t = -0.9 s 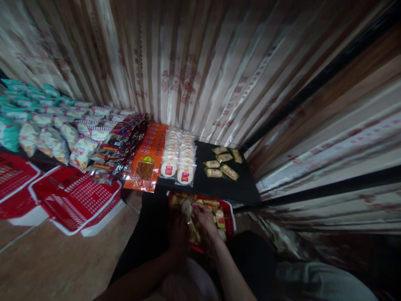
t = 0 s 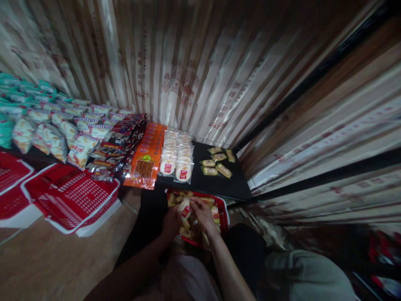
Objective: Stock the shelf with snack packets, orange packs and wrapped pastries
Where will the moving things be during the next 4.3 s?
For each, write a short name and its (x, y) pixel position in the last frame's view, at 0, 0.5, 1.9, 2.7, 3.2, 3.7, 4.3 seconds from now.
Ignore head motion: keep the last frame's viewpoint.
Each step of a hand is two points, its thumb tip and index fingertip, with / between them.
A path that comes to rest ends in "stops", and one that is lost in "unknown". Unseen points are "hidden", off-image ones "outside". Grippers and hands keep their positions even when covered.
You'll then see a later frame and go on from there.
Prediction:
round white rice cracker packet with red label: (185, 209) (183, 199) (168, 169) stops
left hand: (180, 211)/(183, 207) (180, 201)/(180, 199) (168, 175)/(165, 163) (175, 178)/(173, 169) unknown
right hand: (191, 201)/(189, 199) (193, 198)/(195, 194) (183, 181)/(184, 170) (205, 209)/(206, 200) unknown

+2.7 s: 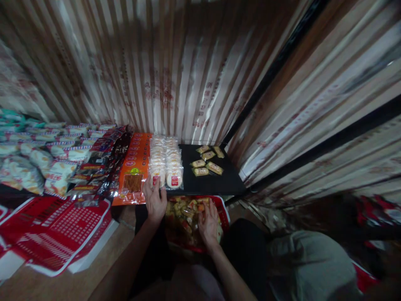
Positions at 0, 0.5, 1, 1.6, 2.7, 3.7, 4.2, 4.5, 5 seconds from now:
round white rice cracker packet with red label: hidden hidden hidden (194, 215) (162, 195) (158, 182) stops

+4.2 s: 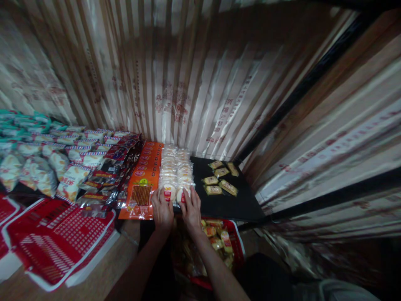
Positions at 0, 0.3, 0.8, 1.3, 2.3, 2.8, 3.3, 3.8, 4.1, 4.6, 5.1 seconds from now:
round white rice cracker packet with red label: hidden hidden hidden (203, 257) (185, 244) (183, 235) (186, 227) (184, 210) (184, 204) (184, 199) (185, 197)
left hand: (169, 200)/(165, 188) (169, 200)/(164, 189) (181, 232)/(185, 222) (193, 271)/(196, 251) (182, 242)/(184, 245) (180, 233)/(184, 232) (185, 236)/(187, 230) (180, 223)/(178, 212) (185, 218)/(186, 207) (184, 213)/(188, 205) (178, 207)/(180, 197)
right hand: (183, 203)/(184, 190) (183, 202)/(184, 190) (210, 227)/(209, 219) (211, 260)/(211, 251) (192, 255)/(187, 245) (192, 245)/(199, 224) (196, 234)/(195, 228) (194, 210)/(191, 205) (193, 202)/(189, 197) (191, 206)/(194, 194) (191, 200)/(197, 191)

